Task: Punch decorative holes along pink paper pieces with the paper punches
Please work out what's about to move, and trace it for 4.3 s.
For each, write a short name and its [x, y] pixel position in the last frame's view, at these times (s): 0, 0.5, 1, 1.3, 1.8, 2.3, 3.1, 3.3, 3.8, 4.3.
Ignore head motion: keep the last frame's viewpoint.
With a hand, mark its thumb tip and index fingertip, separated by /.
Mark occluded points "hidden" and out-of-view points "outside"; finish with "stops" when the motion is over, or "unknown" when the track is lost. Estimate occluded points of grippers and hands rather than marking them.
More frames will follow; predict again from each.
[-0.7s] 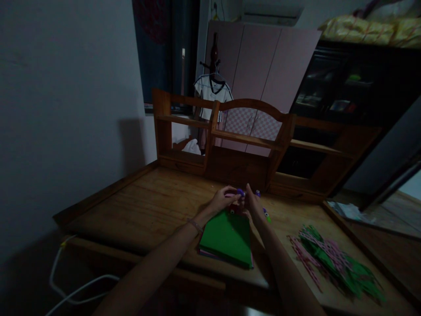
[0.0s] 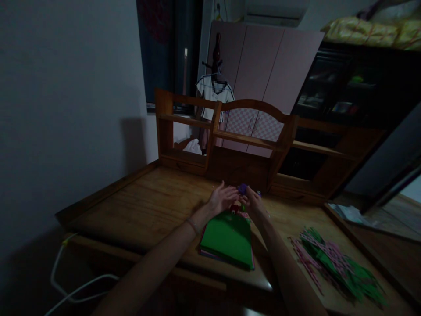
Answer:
purple paper punch: [242, 189] [228, 197] [242, 187] [256, 187] [265, 193] [268, 189] hidden hidden hidden hidden
pink paper square with punched edges: [234, 192] [229, 190] [230, 191] [233, 195] [234, 195] [234, 187] [241, 164] [243, 166] [245, 182] [251, 183]
left hand: [223, 181]/[236, 188] [226, 183]/[237, 190] [225, 184]/[236, 191] [226, 181]/[238, 184] [229, 201]/[235, 203] [230, 196]/[236, 190] [239, 195]/[243, 178] [240, 196]/[245, 179] [237, 199]/[247, 192] [240, 194]/[242, 186]
right hand: [247, 189]/[242, 189] [231, 199]/[231, 194] [242, 193]/[245, 186] [253, 188]/[257, 186] [265, 188]/[264, 189] [265, 189]/[268, 186] [263, 203]/[262, 205] [263, 191]/[260, 190] [257, 189]/[252, 192] [256, 189]/[253, 194]

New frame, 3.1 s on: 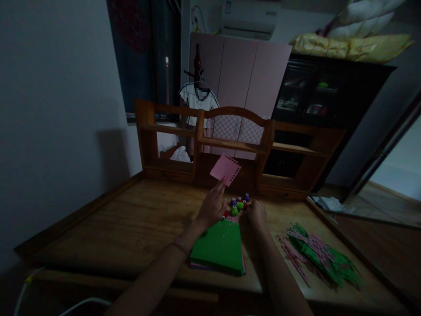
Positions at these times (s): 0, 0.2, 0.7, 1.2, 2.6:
pink paper square with punched edges: [225, 169] [228, 171] [231, 187] [237, 187] [212, 186]
left hand: [226, 201]/[228, 183] [227, 202]/[230, 185] [225, 205]/[234, 196] [227, 200]/[228, 191] [215, 192]/[215, 200]
right hand: [251, 205]/[251, 206] [250, 194]/[247, 193] [243, 193]/[239, 195] [242, 193]/[240, 198] [234, 197]/[235, 192]

